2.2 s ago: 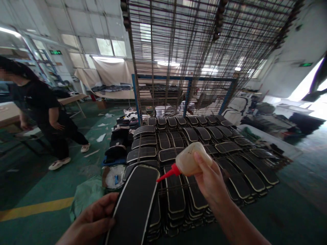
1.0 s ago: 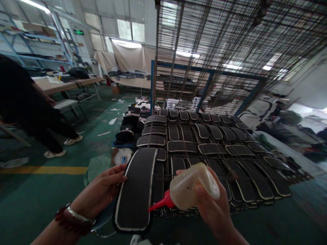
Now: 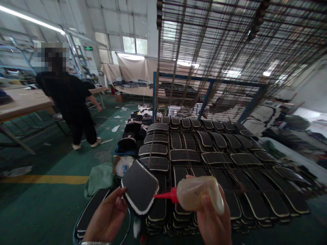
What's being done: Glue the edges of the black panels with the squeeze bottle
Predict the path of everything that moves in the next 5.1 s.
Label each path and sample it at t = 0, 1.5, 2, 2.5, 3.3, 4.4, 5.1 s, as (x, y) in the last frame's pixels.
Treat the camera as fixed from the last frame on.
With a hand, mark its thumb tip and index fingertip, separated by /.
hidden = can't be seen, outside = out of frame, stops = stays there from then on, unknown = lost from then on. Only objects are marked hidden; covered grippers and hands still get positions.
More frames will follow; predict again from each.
squeeze glue bottle with red nozzle: (196, 194) hidden hidden (178, 202) (206, 161) (203, 167) (196, 187)
black panel with white edging: (139, 186) hidden hidden (147, 194) (145, 205) (146, 204) (142, 212)

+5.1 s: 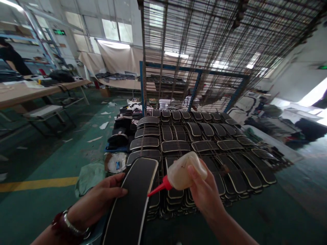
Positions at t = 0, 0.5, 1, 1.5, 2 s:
squeeze glue bottle with red nozzle: (183, 172) (180, 194) (177, 200) (170, 163) (167, 181)
black panel with white edging: (132, 202) (126, 209) (121, 198) (136, 199) (136, 200)
left hand: (132, 192)/(137, 180) (129, 187)/(133, 177) (120, 181)/(120, 173) (133, 187)/(136, 176) (133, 189)/(138, 177)
right hand: (190, 165)/(187, 161) (185, 192)/(182, 173) (184, 202)/(182, 180) (175, 158)/(175, 155) (170, 175)/(171, 163)

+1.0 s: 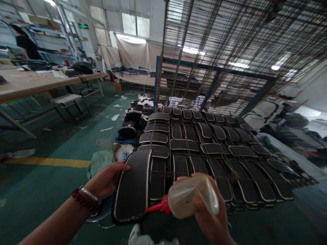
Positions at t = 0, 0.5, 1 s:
squeeze glue bottle with red nozzle: (189, 197) (182, 160) (178, 177)
black panel with white edging: (133, 185) (147, 189) (147, 189)
left hand: (132, 169)/(133, 162) (144, 177)/(147, 168) (145, 179)/(149, 169)
right hand: (196, 199)/(194, 178) (189, 155)/(187, 153) (182, 171)/(182, 160)

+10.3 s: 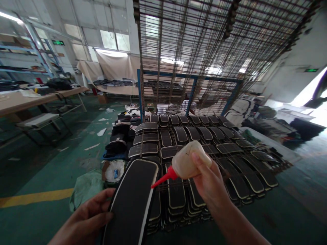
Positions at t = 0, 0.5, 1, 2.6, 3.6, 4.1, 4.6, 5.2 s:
squeeze glue bottle with red nozzle: (188, 161) (180, 171) (174, 186) (170, 196) (197, 143) (147, 202) (168, 182) (168, 180)
black panel with white edging: (131, 203) (128, 208) hidden (120, 199) (114, 186) (125, 183) (138, 179) (130, 193)
left hand: (121, 213)/(122, 194) (123, 202)/(122, 187) unknown
right hand: (194, 152)/(191, 150) (186, 163)/(184, 158) (178, 180)/(176, 166) (177, 193)/(177, 178) (202, 140)/(200, 136) (155, 191)/(145, 191) (172, 169)/(163, 170) (171, 163)/(162, 164)

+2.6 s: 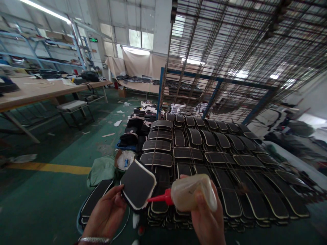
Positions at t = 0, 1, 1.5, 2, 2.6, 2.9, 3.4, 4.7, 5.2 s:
squeeze glue bottle with red nozzle: (190, 193) (222, 148) (163, 194) (187, 179) (189, 177) (217, 153) (210, 157) (207, 164) (206, 169)
black panel with white edging: (138, 184) (133, 173) (144, 171) (158, 170) (152, 180) (152, 188) (152, 187) (153, 189) (151, 192)
right hand: (199, 191)/(196, 177) (231, 144)/(226, 140) (172, 185)/(160, 183) (193, 167)/(180, 167) (195, 162)/(182, 161) (228, 147)/(218, 143) (220, 149)/(214, 146) (215, 158)/(210, 158) (215, 163)/(211, 162)

